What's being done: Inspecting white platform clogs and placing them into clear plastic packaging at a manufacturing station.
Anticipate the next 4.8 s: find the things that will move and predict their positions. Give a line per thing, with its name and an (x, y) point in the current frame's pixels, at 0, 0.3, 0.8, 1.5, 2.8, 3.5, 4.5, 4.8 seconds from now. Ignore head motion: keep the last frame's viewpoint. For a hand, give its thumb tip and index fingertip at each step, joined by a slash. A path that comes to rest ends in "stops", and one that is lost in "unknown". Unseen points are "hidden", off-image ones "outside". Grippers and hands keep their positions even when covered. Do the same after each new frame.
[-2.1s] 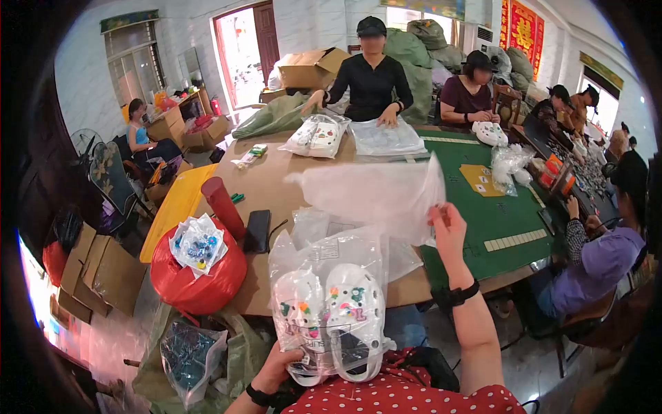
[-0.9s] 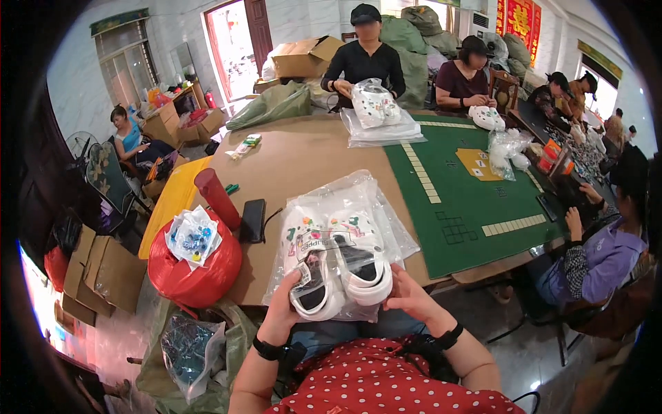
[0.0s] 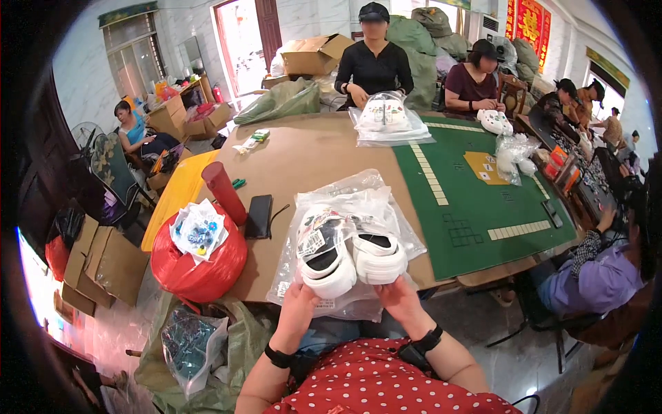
left hand: (312, 287)/(321, 280) (307, 285)/(314, 274) (324, 302)/(318, 292) (342, 315)/(342, 306) (373, 288)/(363, 271) (352, 290)/(353, 260) (296, 286)/(298, 265) (293, 297)/(290, 272)
right hand: (397, 276)/(384, 261) (391, 280)/(387, 262) (368, 315)/(372, 293) (358, 295)/(361, 281) (393, 284)/(399, 283) (399, 287)/(405, 275) (404, 270)/(405, 258) (405, 286)/(408, 265)

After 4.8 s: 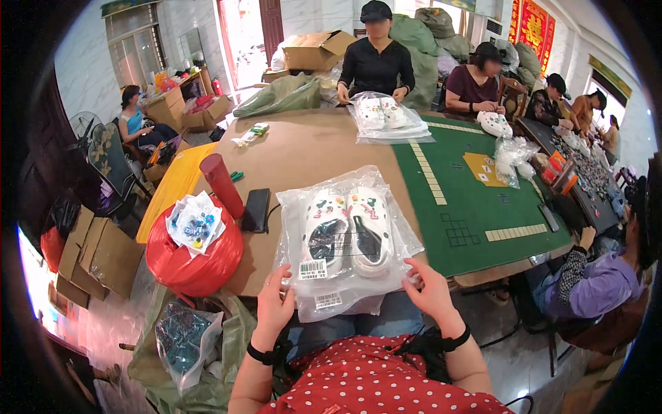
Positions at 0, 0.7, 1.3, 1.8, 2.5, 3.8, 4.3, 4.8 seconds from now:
left hand: (290, 291)/(289, 267) (359, 298)/(365, 279) (378, 292)/(387, 270) (394, 290)/(401, 277) (392, 286)/(396, 280) (379, 284)/(380, 279) (375, 291)/(379, 284) (321, 294)/(323, 288)
right hand: (403, 284)/(407, 263) (412, 280)/(409, 268) (413, 279)/(408, 268) (413, 280)/(410, 269) (404, 288)/(407, 282) (421, 275)/(423, 274) (394, 291)/(393, 285) (408, 279)/(408, 276)

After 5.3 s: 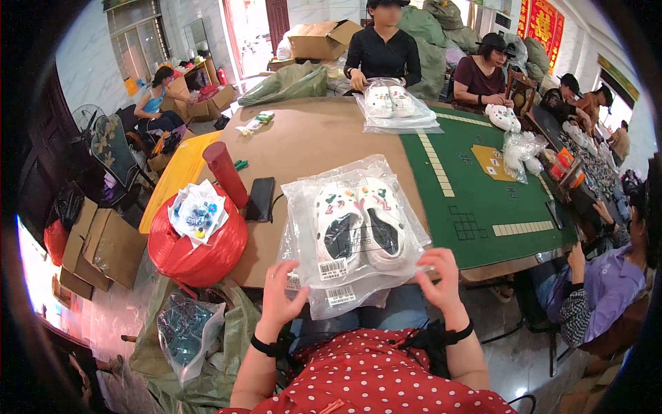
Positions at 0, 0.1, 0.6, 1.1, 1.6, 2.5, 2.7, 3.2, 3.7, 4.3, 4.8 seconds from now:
left hand: (304, 284)/(300, 268) (307, 270)/(300, 255) (336, 263)/(332, 257) (323, 277)/(310, 248) (319, 267)/(306, 249) (302, 294)/(316, 273) (324, 268)/(327, 250) (337, 261)/(309, 236) (337, 277)/(304, 232) (336, 284)/(300, 242) (335, 286)/(299, 245)
right hand: (419, 270)/(421, 264) (424, 251)/(426, 245) (391, 244)/(399, 234) (401, 264)/(417, 231) (394, 250)/(402, 236) (405, 293)/(405, 288) (394, 258)/(399, 244) (375, 252)/(406, 234) (383, 262)/(406, 223) (384, 271)/(410, 226) (384, 272)/(406, 232)

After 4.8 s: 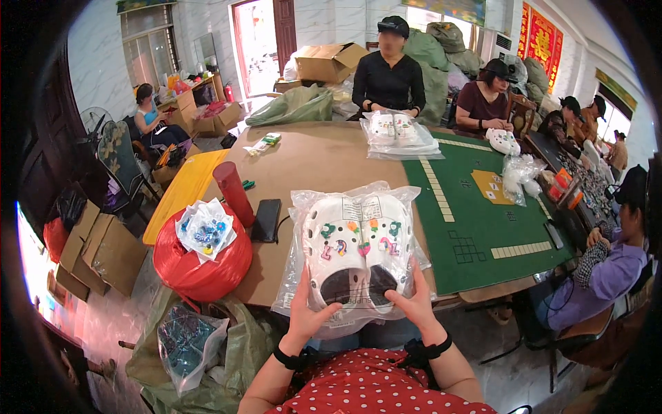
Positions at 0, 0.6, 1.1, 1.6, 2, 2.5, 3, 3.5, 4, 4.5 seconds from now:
pair of white clogs in clear bag: (357, 252) (353, 267) (353, 267) (352, 267) (353, 264) (353, 256) stops
left hand: (337, 306)/(303, 266) (328, 297)/(309, 272) (310, 292)/(304, 281) (334, 294)/(310, 266) (326, 298)/(308, 268) (328, 302)/(307, 269) (324, 294)/(310, 268) (294, 282)/(291, 271) (321, 283)/(321, 279) (298, 277)/(284, 258)
right hand: (385, 294)/(406, 256) (385, 291)/(398, 263) (384, 287)/(399, 265) (389, 274)/(392, 269) (390, 286)/(399, 263) (390, 314)/(403, 277) (387, 291)/(403, 256) (402, 273)/(409, 259) (385, 272)/(395, 273) (406, 277)/(405, 276)

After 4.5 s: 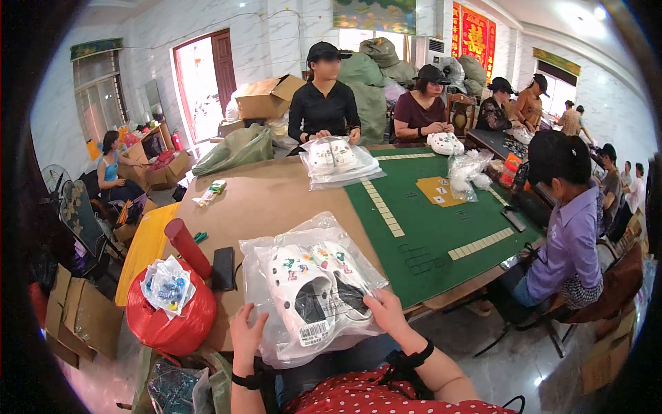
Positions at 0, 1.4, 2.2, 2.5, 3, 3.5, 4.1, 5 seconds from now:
pair of white clogs in clear bag: (313, 290) (316, 271) (318, 292) stops
stack of clear plastic bags: (314, 285) (321, 271) (322, 289) stops
left hand: (264, 318)/(247, 301) (269, 295)/(277, 295) (290, 320)/(282, 307) (314, 337)/(290, 302) (314, 356)/(309, 324) (297, 355)/(292, 341) (291, 353)/(291, 350) (278, 355)/(278, 353)
right hand: (365, 299)/(366, 298) (357, 271)/(365, 262) (369, 304)/(377, 285) (350, 318)/(355, 287) (354, 339)/(346, 317) (363, 338)/(362, 328) (364, 336)/(364, 330) (378, 331)/(379, 326)

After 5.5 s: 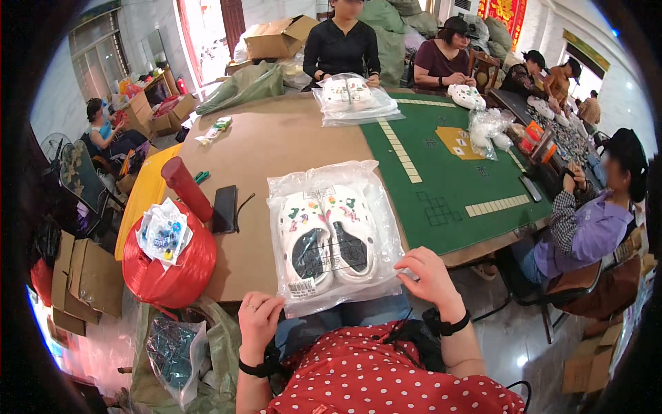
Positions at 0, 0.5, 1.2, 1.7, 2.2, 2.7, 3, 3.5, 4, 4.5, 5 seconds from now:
left hand: (281, 304)/(281, 300) (277, 305)/(278, 302) (283, 313)/(283, 309) (284, 307)/(285, 302) (274, 309)/(275, 302) (268, 306)/(268, 301) (267, 305)/(265, 301) (295, 313)/(296, 301) (395, 305)/(398, 286) (390, 295)/(389, 290) (323, 302)/(325, 297)
right hand: (401, 275)/(401, 268) (408, 274)/(405, 271) (373, 299)/(365, 290) (315, 313)/(314, 302) (295, 313)/(297, 308) (376, 297)/(382, 293) (407, 287)/(412, 284) (416, 287)/(417, 277) (405, 291)/(411, 286) (408, 286)/(409, 282) (409, 284)/(411, 281)

